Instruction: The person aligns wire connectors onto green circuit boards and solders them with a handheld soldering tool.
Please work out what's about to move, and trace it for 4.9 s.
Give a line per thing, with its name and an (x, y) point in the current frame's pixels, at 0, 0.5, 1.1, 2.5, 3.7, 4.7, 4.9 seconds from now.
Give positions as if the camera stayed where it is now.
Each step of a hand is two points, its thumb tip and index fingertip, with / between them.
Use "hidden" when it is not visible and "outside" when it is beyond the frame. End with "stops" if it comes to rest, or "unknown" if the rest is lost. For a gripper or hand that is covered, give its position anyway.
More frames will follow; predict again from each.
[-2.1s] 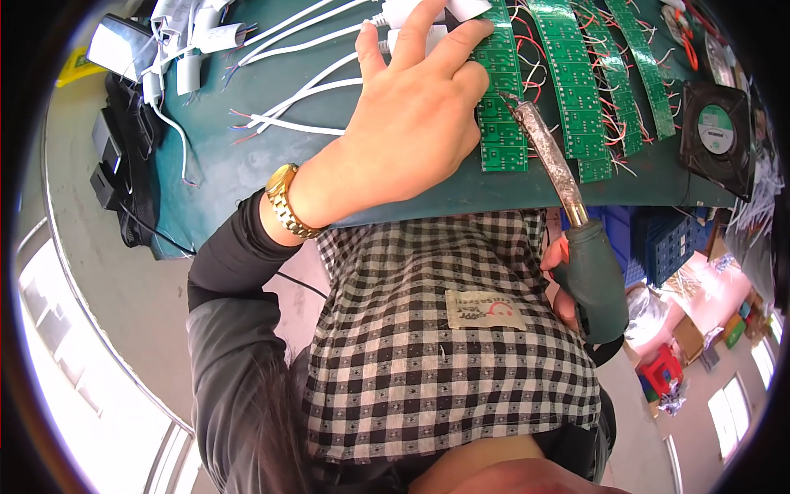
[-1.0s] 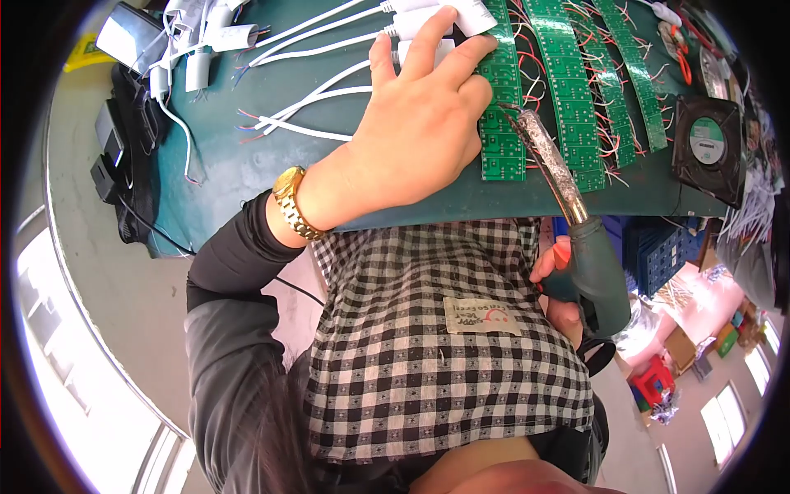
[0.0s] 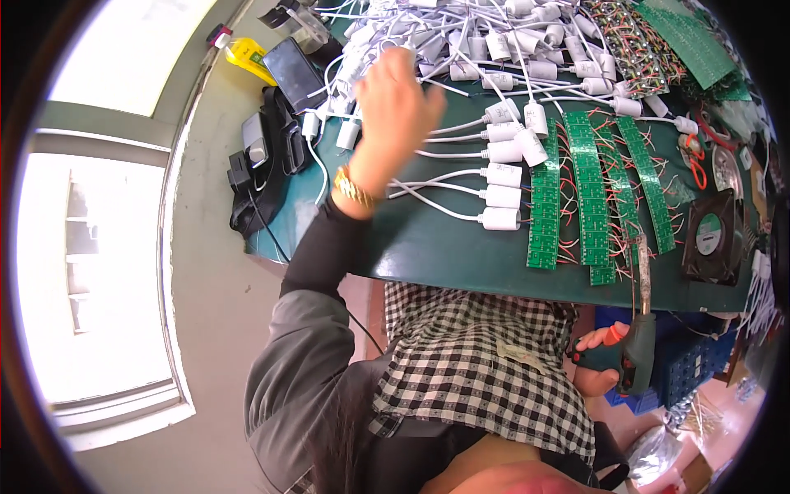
green soldering gun: (641, 327) (644, 329) (640, 327) (629, 327) (595, 345) (607, 348) (623, 343)
white socket connector with cable: hidden outside outside (503, 250) hidden hidden hidden
left hand: (439, 93)/(424, 62) (428, 7)/outside (426, 16)/outside (517, 246)/(522, 241) (520, 240)/(522, 234) (535, 218)/(533, 219) (531, 225)/(529, 221)
right hand: (615, 380)/(621, 320) (616, 383)/(624, 320) (611, 383)/(615, 319) (604, 388)/(604, 320) (567, 362)/(570, 359) (576, 356)/(574, 360) (587, 350)/(582, 353)

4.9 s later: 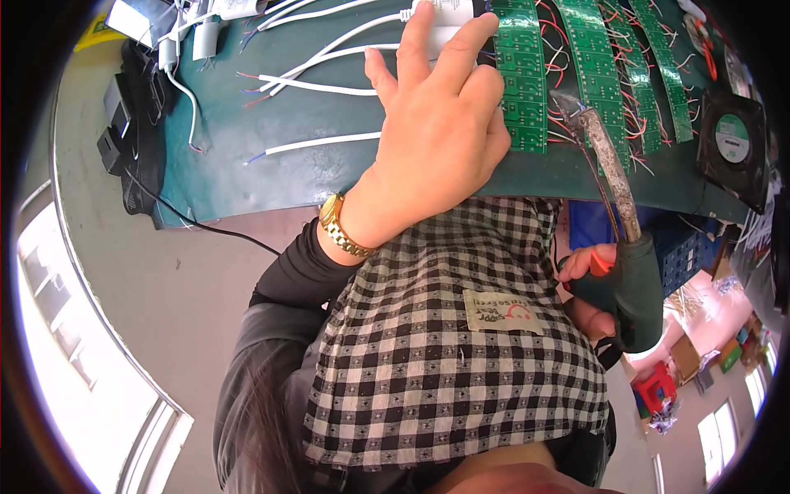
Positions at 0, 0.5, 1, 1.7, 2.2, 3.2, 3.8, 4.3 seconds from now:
green soldering gun: (633, 253) (621, 243) (625, 237) (604, 229) (627, 233) (635, 245) (634, 246) (606, 237)
white socket connector with cable: hidden hidden hidden hidden hidden (475, 57) (494, 36) (494, 36)
left hand: (492, 88)/(489, 82) (496, 75)/(495, 73) (489, 107)/(488, 89) (488, 71)/(493, 60) (487, 68)/(492, 58) (396, 51)/(430, 32) (458, 110)/(489, 94) (468, 107)/(475, 98)
right hand: (587, 259)/(580, 261) (586, 258)/(580, 259) (582, 271)/(582, 245) (598, 259)/(569, 256) (593, 299)/(587, 233) (612, 325)/(604, 234) (598, 312)/(595, 229) (592, 322)/(562, 246)

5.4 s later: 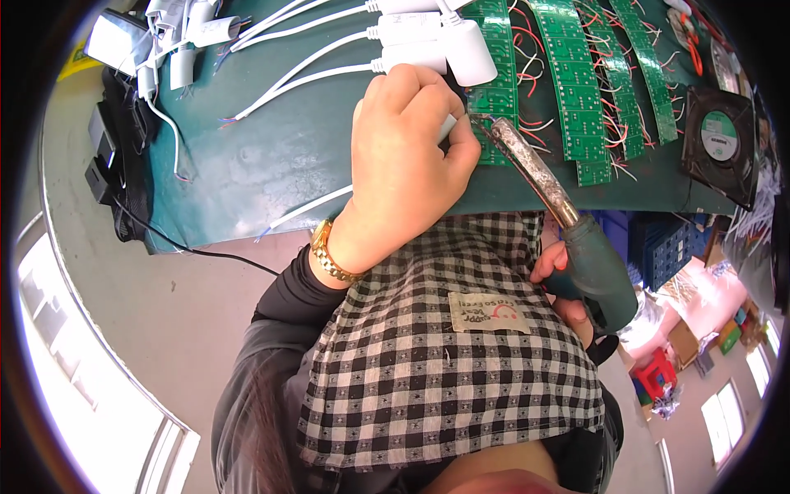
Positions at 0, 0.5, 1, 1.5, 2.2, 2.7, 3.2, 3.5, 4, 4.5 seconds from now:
green soldering gun: (581, 235) (592, 245) (590, 246) (584, 241) (596, 254) (606, 253) (608, 256) (611, 268) (584, 253) (607, 254)
right hand: (573, 315)/(547, 260) (580, 260)/(555, 262) (566, 270)/(549, 274) (551, 308)/(544, 267) (574, 250)/(556, 278) (577, 250)/(555, 262) (580, 251)/(556, 268) (558, 309)/(567, 254) (549, 292)/(553, 256) (567, 292)/(568, 264)

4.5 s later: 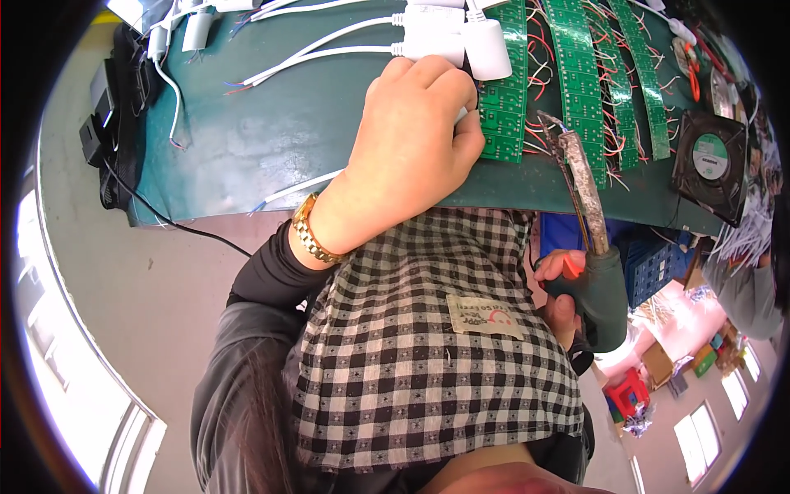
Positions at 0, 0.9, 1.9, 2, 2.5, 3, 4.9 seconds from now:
green soldering gun: (599, 259) (565, 248) (594, 254) (591, 253) (605, 250) (601, 255) (604, 267)
white socket connector with cable: (457, 119) (449, 120) (446, 123) (447, 124) (521, 95) stops
white socket connector with cable: outside outside outside outside outside outside (448, 141)
left hand: (460, 114)/(460, 108) (457, 116)/(467, 104) (455, 119)/(466, 104) (455, 118)/(464, 105) (401, 148)/(420, 110) (478, 95)/(498, 83) (463, 138)/(473, 130)
right hand: (558, 295)/(560, 267) (534, 305)/(533, 266) (543, 306)/(552, 262) (541, 306)/(549, 258) (555, 293)/(575, 243) (553, 289)/(561, 259) (557, 312)/(580, 257)

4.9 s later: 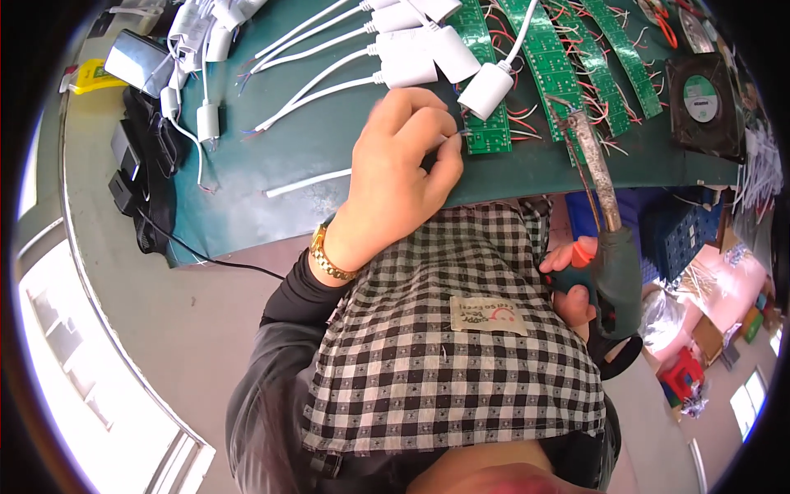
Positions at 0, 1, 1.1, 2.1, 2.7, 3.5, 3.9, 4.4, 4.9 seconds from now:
green soldering gun: (612, 241) (567, 243) (569, 247) (599, 255) (597, 259) (572, 247) (569, 252) (610, 264) (619, 262)
white socket connector with cable: (432, 151) (440, 145) (441, 145) (445, 144) (443, 141) (448, 147) stops
right hand: (572, 295)/(587, 236) (543, 296)/(547, 260) (542, 293)/(550, 265) (562, 305)/(563, 272) (561, 313)/(559, 262) (554, 312)/(551, 258) (548, 294)/(547, 263) (568, 308)/(572, 271) (575, 301)/(597, 249)

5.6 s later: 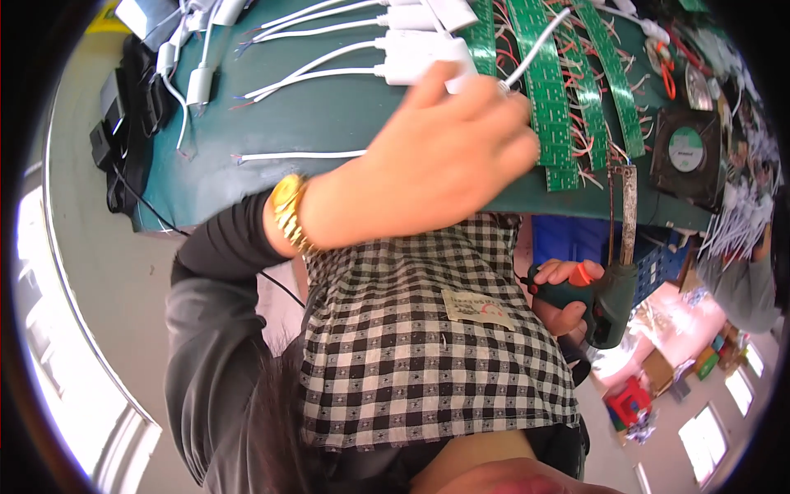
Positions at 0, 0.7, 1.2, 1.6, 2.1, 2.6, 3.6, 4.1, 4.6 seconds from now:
green soldering gun: (616, 275) (626, 263) (612, 280) (613, 298) (620, 361) (582, 364) (616, 354) (660, 344) (716, 323)
green circuit board strip: (483, 59) (483, 59) (423, 60) (337, 68) hidden hidden hidden hidden hidden
white socket connector with cable: hidden hidden (333, 151) (273, 164) hidden hidden hidden hidden hidden
left hand: (485, 157)/(513, 145) (438, 85)/(460, 71) (423, 104)/(460, 90) (291, 101)/(311, 99) unknown
right hand: (579, 314)/(592, 259) (594, 303)/(598, 251) (576, 316)/(590, 271) (579, 315)/(602, 280) (597, 360)/(616, 344) (567, 359)/(577, 349) (602, 356)/(608, 339) (692, 303)/(697, 269) (703, 335)/(715, 298)

